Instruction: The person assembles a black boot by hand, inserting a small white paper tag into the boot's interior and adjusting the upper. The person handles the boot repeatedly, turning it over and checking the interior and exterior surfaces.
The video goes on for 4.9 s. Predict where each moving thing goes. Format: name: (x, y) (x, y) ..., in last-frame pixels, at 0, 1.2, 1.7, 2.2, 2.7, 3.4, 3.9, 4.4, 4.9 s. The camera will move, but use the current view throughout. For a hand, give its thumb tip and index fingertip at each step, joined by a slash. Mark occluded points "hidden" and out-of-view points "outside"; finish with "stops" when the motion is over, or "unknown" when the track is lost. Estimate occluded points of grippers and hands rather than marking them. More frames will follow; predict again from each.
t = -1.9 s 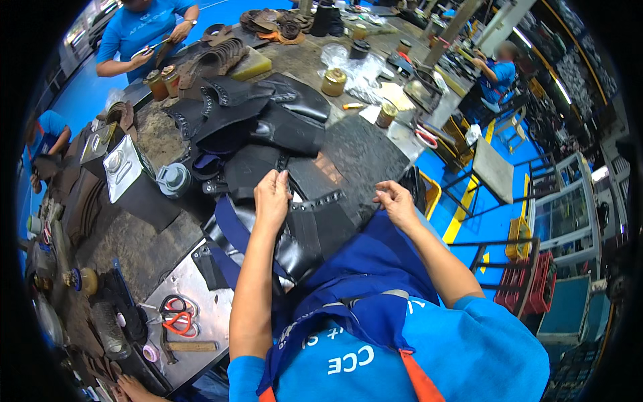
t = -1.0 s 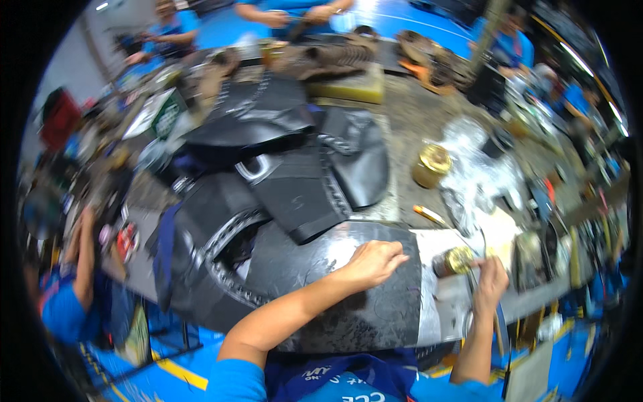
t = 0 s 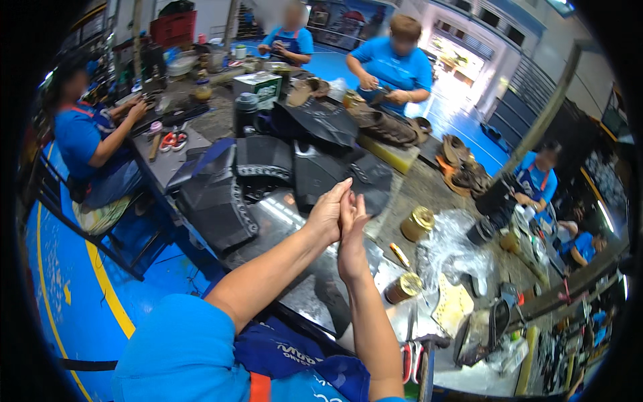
orange lighter: (399, 254) (399, 254) (399, 254) (399, 254) (406, 253) (365, 317) (366, 295) (347, 286) (375, 341)
small black thread piece: hidden hidden (352, 263) (351, 226) (354, 225) (358, 258) (356, 270) (365, 253) (375, 303)
left hand: (342, 175)/(348, 192) (359, 287)/(362, 281) (351, 263)/(353, 259) (351, 228)/(350, 228) (349, 225)/(351, 224) (353, 257)/(354, 255) (354, 270)/(355, 269) (361, 255)/(364, 254) (370, 302)/(371, 301)
right hand: (366, 220)/(343, 189) (403, 311)/(419, 303) (408, 305)/(421, 300) (419, 264)/(421, 261) (411, 262)/(416, 259) (368, 308)/(380, 299) (377, 301)/(388, 298) (339, 297)/(344, 297) (368, 345)/(365, 335)

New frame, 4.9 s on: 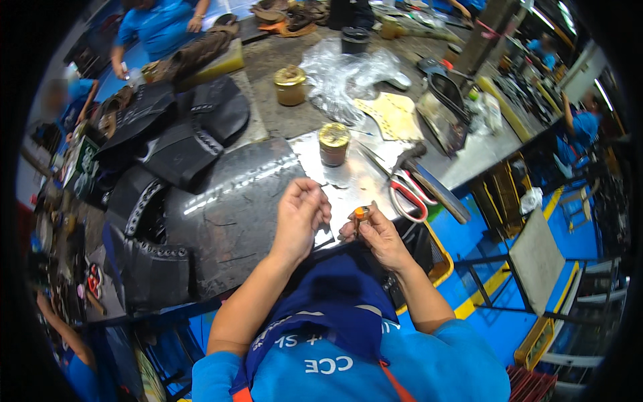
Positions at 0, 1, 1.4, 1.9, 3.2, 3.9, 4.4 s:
orange lighter: (361, 215) (377, 241) (388, 252) (405, 267) (369, 241) hidden hidden
small black thread piece: (323, 186) (361, 241) (374, 247) (394, 256) hidden hidden hidden
left hand: (318, 190)/(318, 188) (359, 243)/(358, 245) (366, 241)/(364, 240) (391, 256)/(391, 255) (358, 231)/(358, 228) (353, 226)/(353, 222) (353, 226)/(354, 223)
right hand: (360, 222)/(349, 216) (371, 243)/(368, 241) (383, 234)/(376, 252) (407, 252)/(396, 271) (369, 226)/(362, 243) (363, 223)/(357, 240) (363, 224)/(356, 240)

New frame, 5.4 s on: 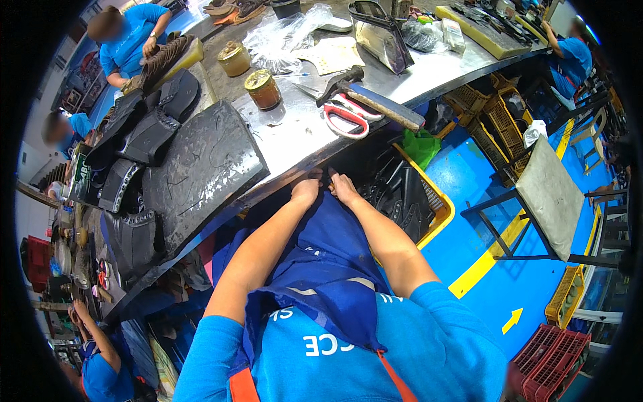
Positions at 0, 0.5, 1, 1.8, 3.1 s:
orange lighter: hidden hidden hidden (364, 154) (344, 182)
right hand: (331, 170)/(332, 191) (331, 171)/(330, 190) (326, 175)/(329, 187) (380, 136)/(363, 139) (343, 180)/(337, 176)

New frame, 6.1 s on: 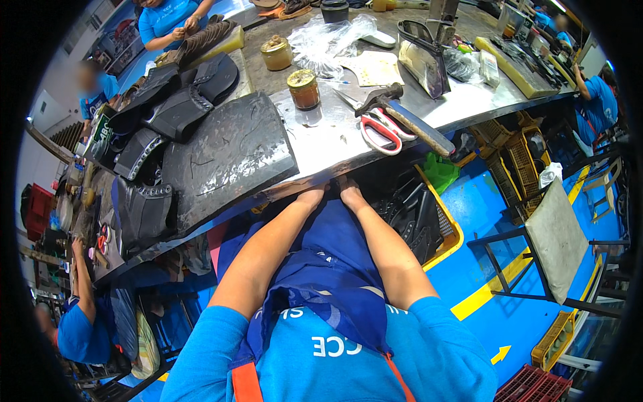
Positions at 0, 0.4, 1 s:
right hand: (337, 172)/(340, 179) (337, 172)/(339, 180) (348, 183)/(345, 190)

